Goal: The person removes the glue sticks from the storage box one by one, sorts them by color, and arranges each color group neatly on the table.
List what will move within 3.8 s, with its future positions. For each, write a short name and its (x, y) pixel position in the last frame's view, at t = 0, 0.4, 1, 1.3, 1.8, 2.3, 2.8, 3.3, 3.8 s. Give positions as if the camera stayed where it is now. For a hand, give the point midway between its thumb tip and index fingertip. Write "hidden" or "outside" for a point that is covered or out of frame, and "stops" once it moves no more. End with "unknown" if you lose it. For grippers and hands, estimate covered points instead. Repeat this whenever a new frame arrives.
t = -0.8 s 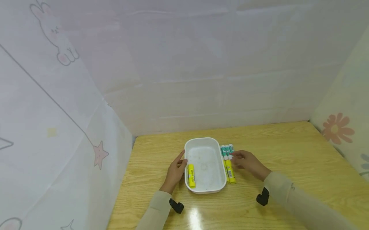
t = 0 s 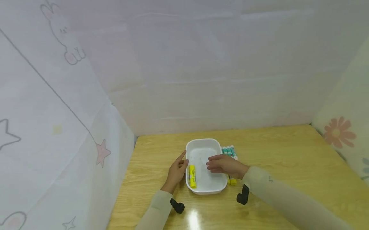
yellow glue stick: (193, 176) (193, 176) (193, 176) (193, 176) (193, 176) (192, 176) (192, 176) (192, 175) (194, 168)
right hand: (204, 162) (195, 172) (194, 173) (192, 173) (191, 172) (189, 172) (188, 173) (188, 171) (191, 164)

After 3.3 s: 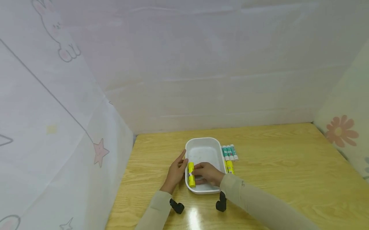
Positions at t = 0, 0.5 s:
right hand: (187, 171) (191, 164)

